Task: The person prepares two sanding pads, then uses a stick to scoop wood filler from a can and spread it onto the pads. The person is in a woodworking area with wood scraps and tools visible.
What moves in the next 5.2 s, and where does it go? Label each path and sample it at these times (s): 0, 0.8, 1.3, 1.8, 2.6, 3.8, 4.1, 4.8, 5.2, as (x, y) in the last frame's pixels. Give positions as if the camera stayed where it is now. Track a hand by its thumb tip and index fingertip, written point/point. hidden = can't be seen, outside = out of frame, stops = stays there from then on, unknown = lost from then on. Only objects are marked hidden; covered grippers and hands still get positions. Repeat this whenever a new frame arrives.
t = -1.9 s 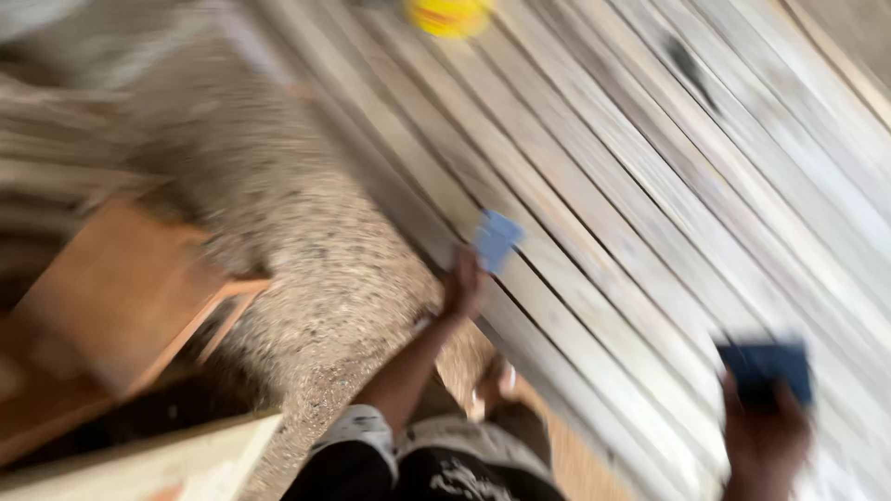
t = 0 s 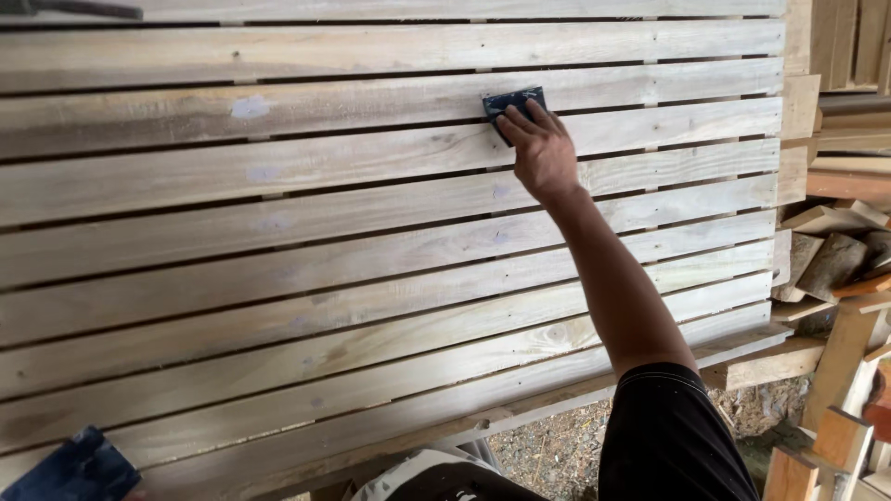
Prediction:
dark blue flat scraper pad: (77, 470) (79, 465) (86, 447) outside outside outside outside outside outside
dark blue flat scraper pad: (515, 113) (541, 157) (635, 325) outside outside outside outside outside outside
left hand: (97, 479)/(104, 478) (100, 452)/(104, 449) (100, 404)/(103, 402) outside outside outside outside outside outside
right hand: (518, 126)/(498, 117) (568, 152)/(559, 145) (654, 343)/(649, 320) outside outside outside outside outside outside

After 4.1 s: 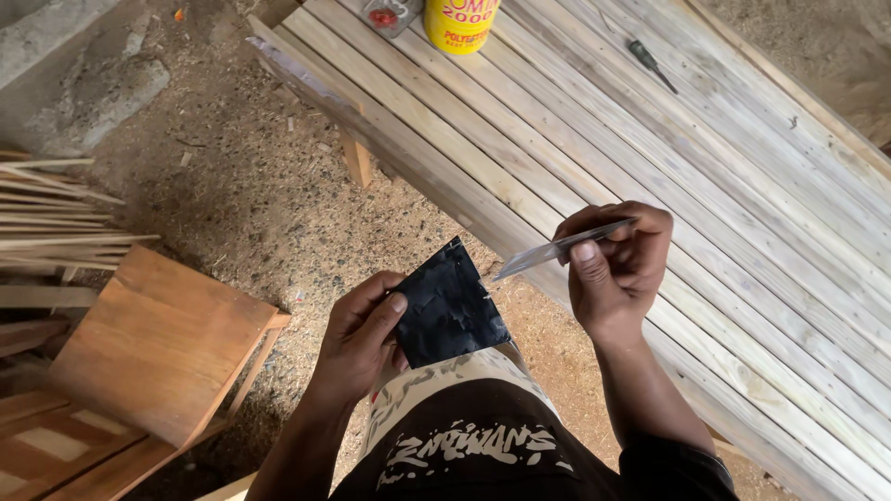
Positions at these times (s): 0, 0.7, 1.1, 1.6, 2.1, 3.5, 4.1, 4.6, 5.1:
dark blue flat scraper pad: (448, 306) (313, 340) (327, 339) (361, 299) (365, 260) (354, 249) (336, 249) (319, 250) (311, 236)
dark blue flat scraper pad: (554, 249) (517, 232) (422, 290) (404, 308) (450, 215) (438, 264) (393, 173) (377, 181) (385, 269)
left hand: (399, 299)/(417, 293) (288, 303)/(317, 303) (307, 298)/(321, 305) (336, 267)/(350, 270) (330, 246)/(341, 244) (315, 234)/(325, 223) (304, 230)/(318, 222) (285, 228)/(297, 216) (276, 213)/(283, 202)
right hand: (579, 246)/(611, 226) (556, 236)/(579, 219) (460, 292)/(459, 269) (442, 307)/(439, 291) (498, 205)/(482, 191) (469, 244)/(460, 235) (409, 152)/(390, 141) (390, 157)/(374, 151) (402, 239)/(383, 244)

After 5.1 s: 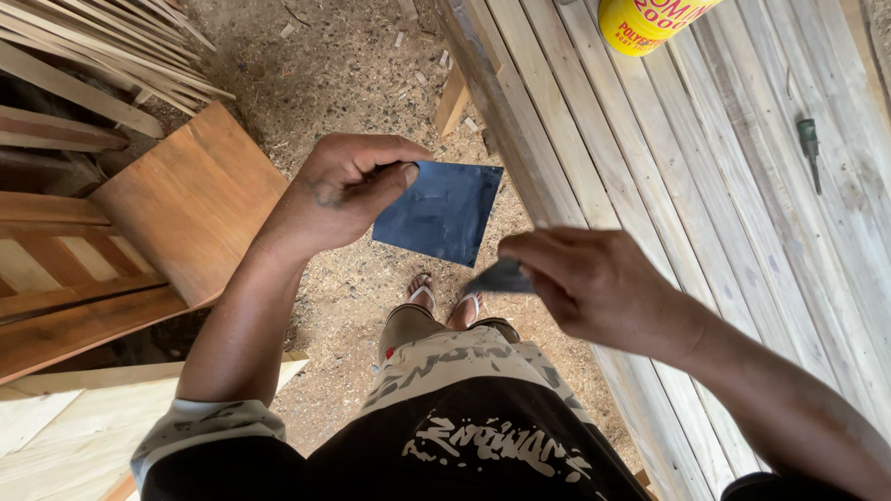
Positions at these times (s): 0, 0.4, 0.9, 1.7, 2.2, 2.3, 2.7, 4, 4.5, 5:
dark blue flat scraper pad: (440, 210) (398, 187) (380, 172) outside outside outside outside outside outside outside
dark blue flat scraper pad: (498, 278) (538, 231) (456, 131) outside outside outside outside outside outside outside
left hand: (415, 171)/(429, 164) (360, 166)/(376, 157) (335, 171)/(349, 159) outside outside outside outside outside outside outside
right hand: (529, 256)/(510, 253) (573, 227)/(571, 200) (488, 154)/(471, 131) outside outside outside outside outside outside outside

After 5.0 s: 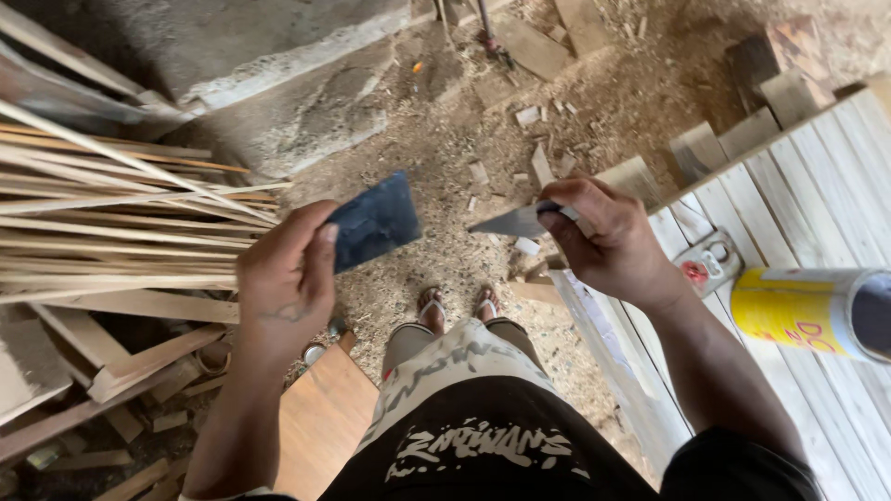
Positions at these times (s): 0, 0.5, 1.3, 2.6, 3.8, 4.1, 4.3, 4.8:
dark blue flat scraper pad: (373, 221) (392, 203) (472, 55) (697, 114) (741, 177) (705, 179) (708, 175) (703, 170)
dark blue flat scraper pad: (517, 221) (691, 134) (637, 157) (691, 232) (749, 137) (704, 142) (703, 140) (690, 138)
left hand: (331, 226)/(343, 210) (361, 202)/(363, 190) (448, 36)/(453, 33) (684, 92)/(705, 83) (761, 93)/(733, 125) (718, 96)/(699, 129) (711, 100)/(698, 130) (696, 100)/(678, 133)
right hand: (541, 219)/(538, 213) (692, 142)/(687, 129) (642, 172)/(636, 165) (691, 239)/(690, 240) (721, 133)/(720, 136) (678, 147)/(676, 149) (675, 148)/(669, 151) (663, 149)/(661, 152)

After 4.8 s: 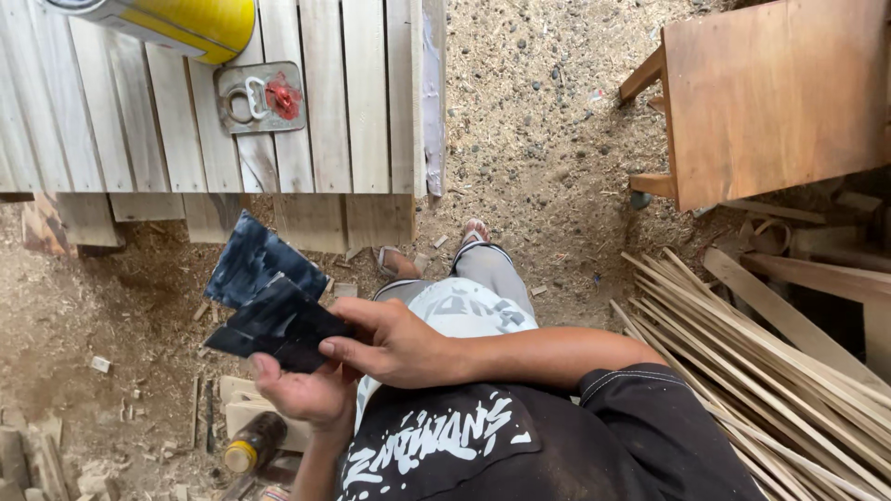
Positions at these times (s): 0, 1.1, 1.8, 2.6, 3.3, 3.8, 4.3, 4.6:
dark blue flat scraper pad: (260, 260) (174, 262) (152, 257) (205, 168) (28, 133) outside (75, 162) (2, 153)
dark blue flat scraper pad: (277, 327) (168, 326) (153, 319) (212, 222) (50, 189) (14, 189) (64, 229) outside
left hand: (254, 360)/(273, 312) (143, 360)/(178, 315) (125, 348)/(139, 305) (191, 248)/(189, 244) (35, 211)/(69, 201) (0, 217)/(34, 195) (126, 221)/(124, 197) (70, 228)/(72, 195)
right hand: (327, 352)/(327, 343) (465, 264)/(461, 263) (403, 281)/(402, 283) (154, 235)/(165, 228) (149, 205)/(151, 213) (101, 202)/(112, 215) (66, 241)/(78, 243) (116, 275)/(122, 269)

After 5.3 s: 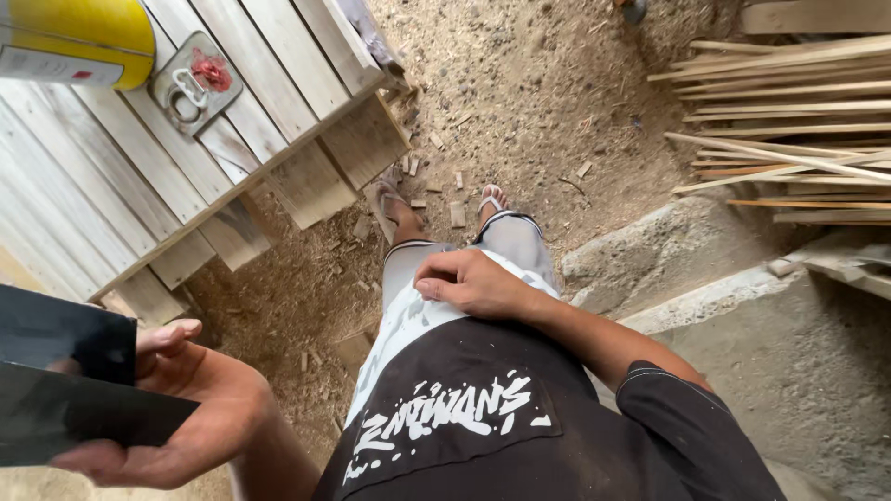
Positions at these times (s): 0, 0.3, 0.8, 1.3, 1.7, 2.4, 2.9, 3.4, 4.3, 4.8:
dark blue flat scraper pad: (63, 338) (78, 363) (177, 276) (321, 266) (334, 247) (303, 241) (286, 248) (109, 257) (92, 204) (89, 169)
dark blue flat scraper pad: (81, 416) (96, 451) (189, 382) (304, 334) (305, 292) (290, 281) (285, 284) (142, 285) (113, 254) (11, 227)
left hand: (79, 466)/(84, 350) outside/(78, 379) (268, 360)/(214, 406) (306, 356)/(331, 360) (289, 318)/(323, 315) (275, 308)/(307, 280) (277, 315)/(309, 331) (139, 312)/(167, 297) (110, 278)/(137, 277) (10, 245)/(17, 248)
right hand: (422, 293)/(416, 293) (445, 286)/(440, 288) (445, 271)/(443, 272) (446, 262)/(443, 265) (449, 251)/(448, 255) (440, 254)/(443, 259) (431, 252)/(433, 256) (221, 278)/(226, 279) (86, 279)/(97, 283) (116, 177)/(123, 179)

